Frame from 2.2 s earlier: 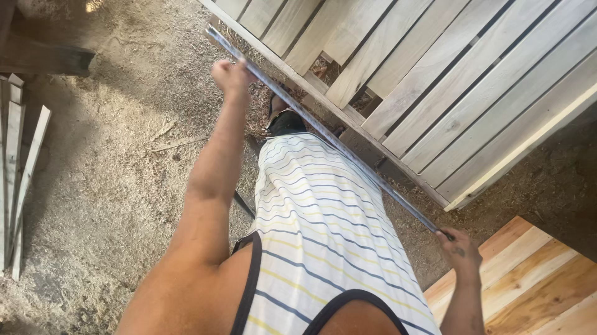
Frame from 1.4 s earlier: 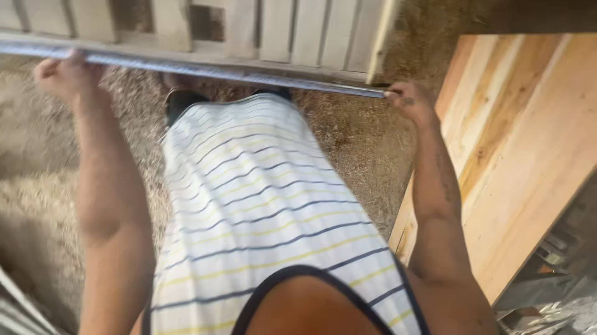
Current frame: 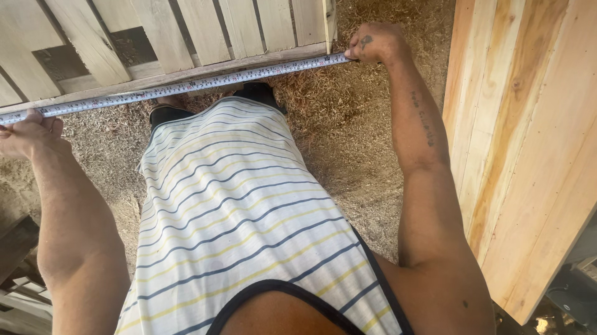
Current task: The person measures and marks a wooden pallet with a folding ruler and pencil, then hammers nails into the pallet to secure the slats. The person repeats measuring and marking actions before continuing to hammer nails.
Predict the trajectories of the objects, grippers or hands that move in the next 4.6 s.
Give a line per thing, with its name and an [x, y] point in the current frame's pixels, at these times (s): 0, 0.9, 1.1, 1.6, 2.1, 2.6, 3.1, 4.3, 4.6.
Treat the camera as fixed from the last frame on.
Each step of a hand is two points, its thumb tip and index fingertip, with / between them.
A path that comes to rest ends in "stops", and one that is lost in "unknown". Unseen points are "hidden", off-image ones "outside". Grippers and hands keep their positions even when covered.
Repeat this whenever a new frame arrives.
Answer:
tape measure: [187, 87] [184, 86] [190, 80] [224, 85] [253, 72] [256, 71] [253, 71] [263, 63] [229, 69]
yellow pencil: hidden hidden [26, 143] [111, 165] [177, 182] [229, 196] [235, 193] [259, 172] [275, 178]
left hand: [5, 130]/[14, 124] [24, 109]/[27, 110] [16, 125]/[33, 124] [188, 183]/[188, 179] [239, 188]/[237, 186] [235, 183]/[232, 181] [241, 184]/[237, 182] [281, 165]/[273, 166] [265, 208]/[264, 212]
right hand: [348, 55]/[351, 57] [353, 58]/[354, 61] [353, 58]/[359, 65] [347, 66]/[353, 70] [345, 55]/[354, 62] [343, 54]/[348, 55] [346, 52]/[352, 55] [348, 44]/[357, 46] [345, 42]/[357, 46]

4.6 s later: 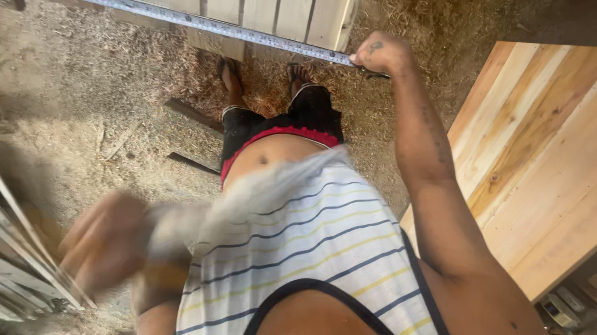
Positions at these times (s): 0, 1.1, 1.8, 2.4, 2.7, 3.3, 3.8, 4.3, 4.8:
tape measure: [233, 32] outside [241, 12] [259, 19] [310, 28] [330, 36] [330, 37] [331, 31] outside
yellow pencil: [225, 150] [319, 269] [357, 295] [332, 239] [254, 326] hidden hidden hidden [210, 122]
left hand: [192, 167]/[191, 172] outside/[276, 294] [315, 324]/[291, 305] [326, 293]/[320, 282] [235, 281]/[230, 290] [240, 301]/[237, 298] [235, 305]/[230, 290] [262, 299]/[254, 273] [235, 131]/[223, 121]
right hand: [351, 59]/[361, 69] [369, 40]/[373, 43] [371, 35]/[378, 47] [362, 43]/[362, 51] [360, 42]/[369, 52] [363, 38]/[365, 40] [364, 39]/[368, 45] [364, 41]/[366, 43] [375, 55]/[377, 64]

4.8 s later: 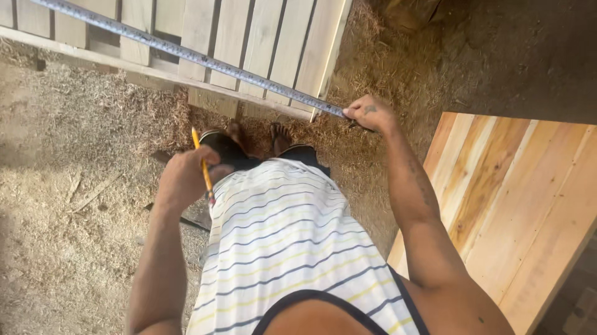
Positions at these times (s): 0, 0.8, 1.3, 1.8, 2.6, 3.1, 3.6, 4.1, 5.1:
tape measure: [205, 61] [279, 46] outside outside outside outside outside outside outside
yellow pencil: [203, 166] [286, 65] outside outside outside outside outside outside outside
left hand: [226, 174]/[215, 165] [300, 44]/[295, 59] outside outside outside outside outside outside outside
right hand: [345, 117]/[347, 124] [397, 109]/[398, 117] [468, 67]/[469, 75] outside outside outside outside outside outside

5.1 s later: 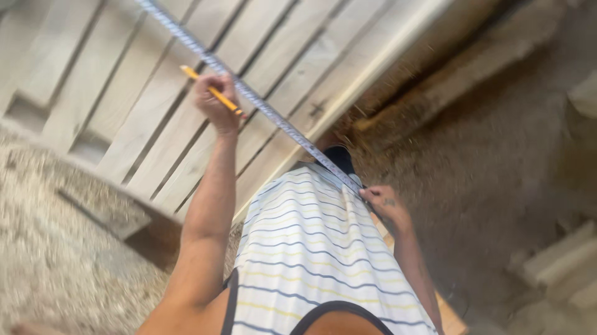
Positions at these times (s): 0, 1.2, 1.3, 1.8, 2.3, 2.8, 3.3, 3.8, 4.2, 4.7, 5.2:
tape measure: [261, 105] [406, 20] [406, 2] outside outside outside outside outside outside outside [276, 68]
yellow pencil: [214, 91] [260, 58] [259, 57] [261, 62] [263, 54] [258, 57] [255, 58] [258, 54] [267, 51] [263, 52] [249, 87]
left hand: [229, 71]/[224, 83] [272, 45]/[261, 41] [272, 44]/[261, 39] [274, 47]/[262, 43] [276, 43]/[264, 38] [266, 44]/[257, 40] [265, 46]/[257, 41] [265, 45]/[258, 37] [273, 37]/[264, 33] [274, 37]/[262, 35] [245, 62]/[256, 57]
right hand: [361, 194]/[364, 198] [490, 120]/[486, 122] [495, 108]/[490, 110] [521, 50]/[516, 55] [528, 23]/[526, 29] [523, 24]/[520, 30] [524, 18]/[521, 30] [524, 16]/[519, 27] [489, 78]/[482, 79] [431, 153]/[428, 153] [400, 164]/[396, 165]

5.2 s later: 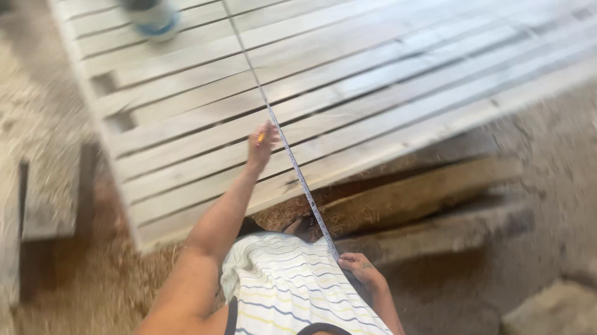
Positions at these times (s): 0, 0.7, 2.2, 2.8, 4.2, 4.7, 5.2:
tape measure: [283, 140] [105, 272] outside outside [76, 117] [80, 92] [70, 134]
yellow pencil: [260, 139] [32, 294] outside outside [8, 9] hidden hidden
left hand: [268, 122]/[275, 126] [38, 272]/[49, 270] outside outside [34, 15]/[40, 19] [71, 44]/[70, 53] [72, 39]/[77, 50]
right hand: [338, 263]/[335, 265] [210, 287]/[216, 286] [60, 266]/[74, 262] [103, 212]/[110, 215] [114, 243]/[121, 248] [94, 207]/[105, 214] [81, 325]/outside

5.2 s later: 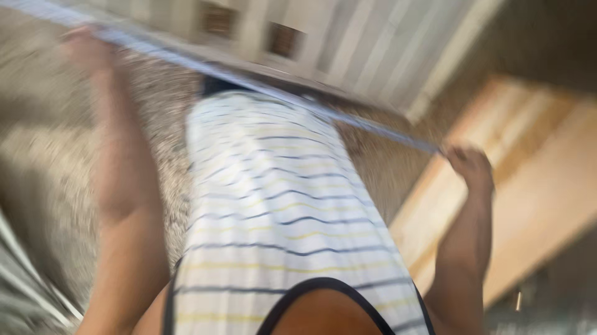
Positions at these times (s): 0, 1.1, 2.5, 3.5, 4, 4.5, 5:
tape measure: [252, 85] [301, 88] [290, 84] [248, 77] [246, 75] [280, 79] [264, 84]
yellow pencil: hidden hidden hidden hidden hidden [170, 93] [192, 87]
left hand: [82, 14]/[101, 19] [137, 48]/[139, 49] [159, 47]/[169, 50] [111, 42]/[131, 53] [112, 44]/[133, 54] [178, 63]/[195, 66] [214, 62]/[214, 67]
right hand: [443, 149]/[449, 154] [414, 114]/[420, 116] [419, 112]/[426, 116] [346, 98]/[355, 98] [346, 100]/[354, 101] stops

